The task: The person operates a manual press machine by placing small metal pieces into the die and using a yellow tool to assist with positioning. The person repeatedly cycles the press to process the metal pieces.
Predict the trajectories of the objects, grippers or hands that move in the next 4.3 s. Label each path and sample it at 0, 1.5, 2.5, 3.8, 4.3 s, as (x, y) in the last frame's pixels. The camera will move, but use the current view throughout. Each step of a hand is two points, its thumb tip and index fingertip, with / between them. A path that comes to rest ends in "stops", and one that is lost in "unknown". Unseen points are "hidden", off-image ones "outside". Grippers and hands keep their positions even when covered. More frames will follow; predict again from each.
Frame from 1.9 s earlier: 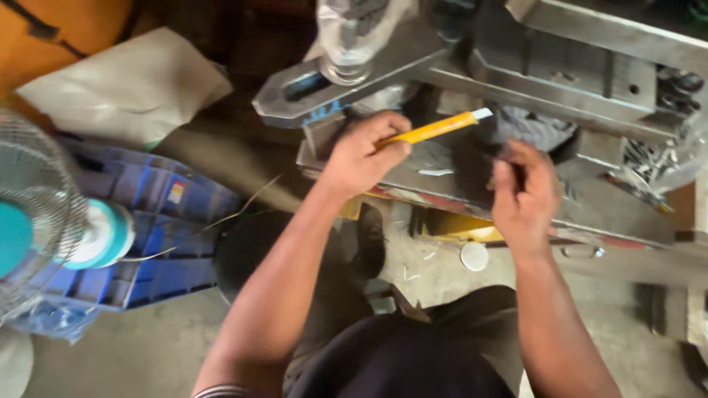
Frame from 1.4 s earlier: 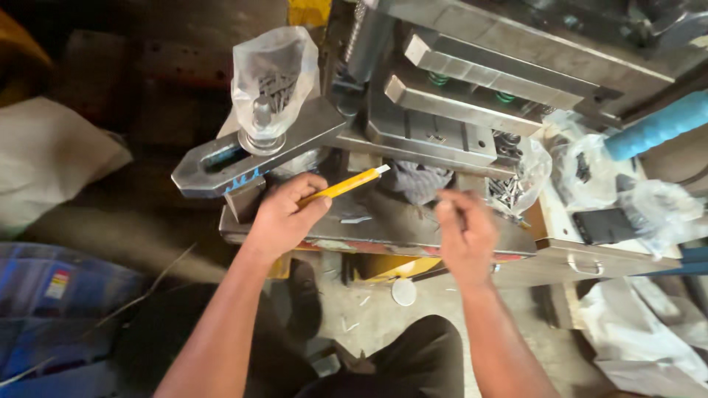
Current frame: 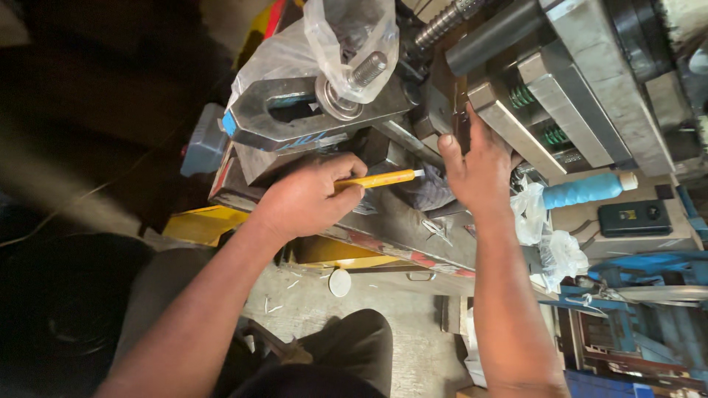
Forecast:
yellow utility knife: (378, 180) (384, 182) (375, 186) (413, 128) (394, 111)
small metal strip: (460, 113) (464, 109) hidden hidden (462, 155)
left hand: (360, 192)/(362, 176) (366, 194)/(367, 175) (354, 201)/(355, 184) (396, 132)/(397, 126) (385, 110)/(382, 106)
right hand: (446, 137)/(472, 105) (454, 139)/(475, 107) (429, 159)/(469, 106) (397, 229)/(405, 224) (396, 231)/(405, 225)

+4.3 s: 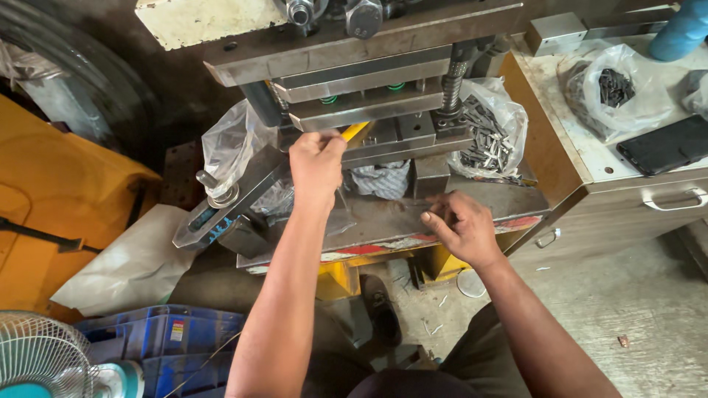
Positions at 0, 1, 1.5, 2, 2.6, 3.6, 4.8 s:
yellow utility knife: (351, 133) (327, 204) (342, 204) (344, 205) (339, 206) (335, 208) (352, 201)
small metal strip: (371, 139) (371, 139) (371, 139) (395, 128) (425, 114) hidden hidden
left hand: (341, 139)/(340, 137) (309, 219)/(308, 214) (322, 221)/(321, 217) (326, 222)/(324, 219) (320, 223)/(319, 218) (315, 226)/(314, 220) (336, 219)/(334, 215)
right hand: (424, 216)/(435, 205) (419, 201)/(431, 174) (378, 151)/(400, 98) (393, 156)/(424, 103) (428, 152)/(439, 119) (527, 136)/(535, 119) (431, 149)/(442, 117)

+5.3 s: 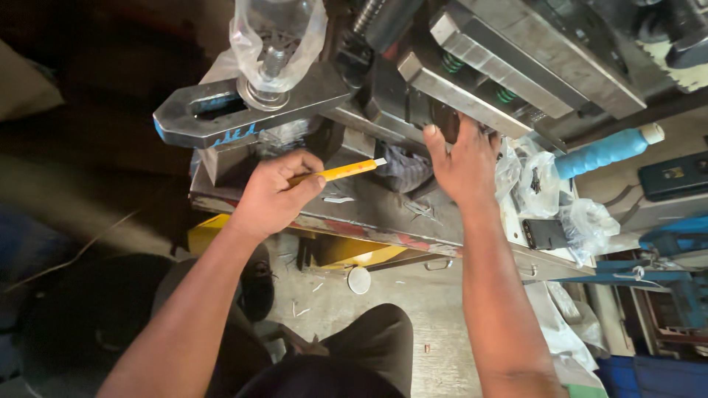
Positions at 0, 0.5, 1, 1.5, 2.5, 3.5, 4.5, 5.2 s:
yellow utility knife: (343, 171) (347, 172) (333, 169) (327, 167) (329, 172) (327, 171) (349, 174) (350, 177)
small metal strip: hidden hidden hidden (423, 219) (411, 211) (439, 211) (438, 125) (426, 88)
left hand: (323, 183)/(323, 180) (324, 181)/(325, 179) (307, 179)/(305, 174) (299, 175)/(298, 170) (302, 181)/(301, 176) (299, 180)/(299, 176) (329, 187)/(329, 184) (334, 190)/(333, 186)
right hand: (428, 130)/(459, 104) (429, 129)/(460, 101) (421, 139)/(455, 111) (434, 182)/(455, 166) (383, 235)/(412, 213) (429, 212)/(436, 208) (433, 134)/(454, 107) (440, 116)/(453, 91)

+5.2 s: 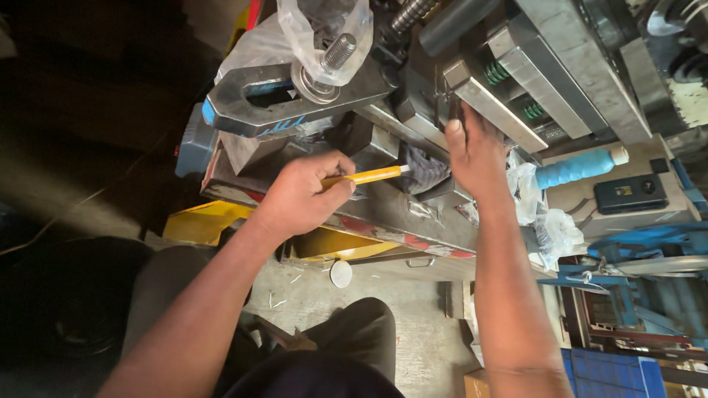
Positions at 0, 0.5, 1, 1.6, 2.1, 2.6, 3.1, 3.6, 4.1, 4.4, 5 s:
yellow utility knife: (367, 176) (368, 176) (367, 177) (366, 179) (368, 176) (362, 174) (349, 164) (295, 207) (262, 290) (260, 297) (261, 299)
small metal strip: (445, 94) (446, 95) hidden hidden hidden hidden hidden (450, 132) stops
left hand: (351, 187)/(349, 183) (352, 188)/(349, 182) (351, 189)/(348, 183) (346, 192)/(345, 185) (348, 188)/(346, 184) (341, 185)/(341, 181) (326, 172)/(326, 169) (262, 228)/(263, 224) (254, 291)/(256, 286) stops
right hand: (453, 123)/(465, 100) (453, 124)/(470, 100) (459, 127)/(474, 103) (441, 141)/(475, 109) (446, 129)/(481, 105) (431, 146)/(474, 116) (432, 164)/(464, 140) (412, 206)/(421, 196) (415, 214)/(417, 227) stops

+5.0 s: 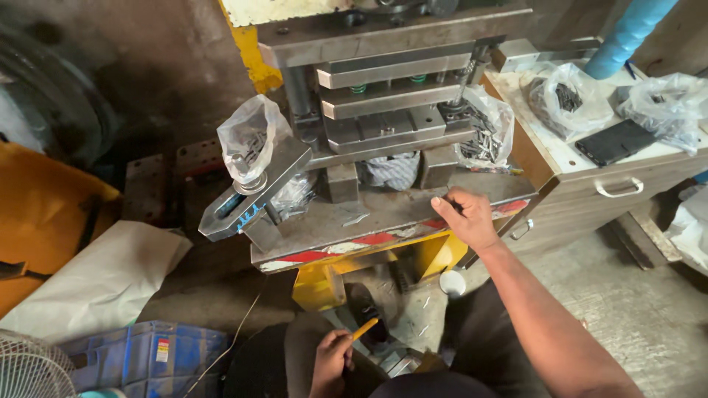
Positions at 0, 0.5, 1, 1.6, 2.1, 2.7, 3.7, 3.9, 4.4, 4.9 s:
yellow utility knife: (362, 331) (363, 322) (359, 287) (358, 138) (363, 127) (371, 130) (380, 126) (380, 140) (341, 208) (351, 209)
left hand: (354, 325)/(357, 323) (355, 322)/(356, 323) (341, 305)/(340, 302) (342, 156)/(340, 155) (354, 134)/(354, 133) (357, 141)/(356, 139) (370, 133)/(369, 131) (361, 161)/(359, 161) (322, 223)/(319, 223) (332, 226)/(329, 225)
right hand: (433, 199)/(445, 209) (434, 208)/(447, 216) (433, 210)/(445, 216) (431, 209)/(443, 217) (430, 209)/(439, 215) (430, 210)/(439, 216) (430, 210)/(441, 214) (432, 208)/(440, 212) (368, 149)/(386, 102) (386, 152)/(398, 104)

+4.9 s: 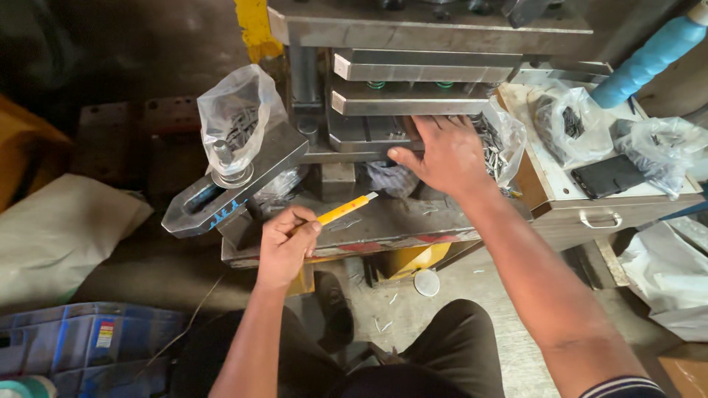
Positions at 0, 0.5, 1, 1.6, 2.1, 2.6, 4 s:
left hand: (317, 226)/(314, 225) (319, 224)/(316, 223) (316, 225)/(313, 224) (308, 226)/(307, 224) (310, 225)/(309, 222) (319, 223)/(317, 222) (336, 224)/(333, 222)
right hand: (389, 155)/(411, 105) (405, 160)/(426, 113) (431, 157)/(459, 123) (471, 160)/(476, 152) (474, 163)/(487, 142) (382, 157)/(403, 112) (410, 135)/(430, 100)

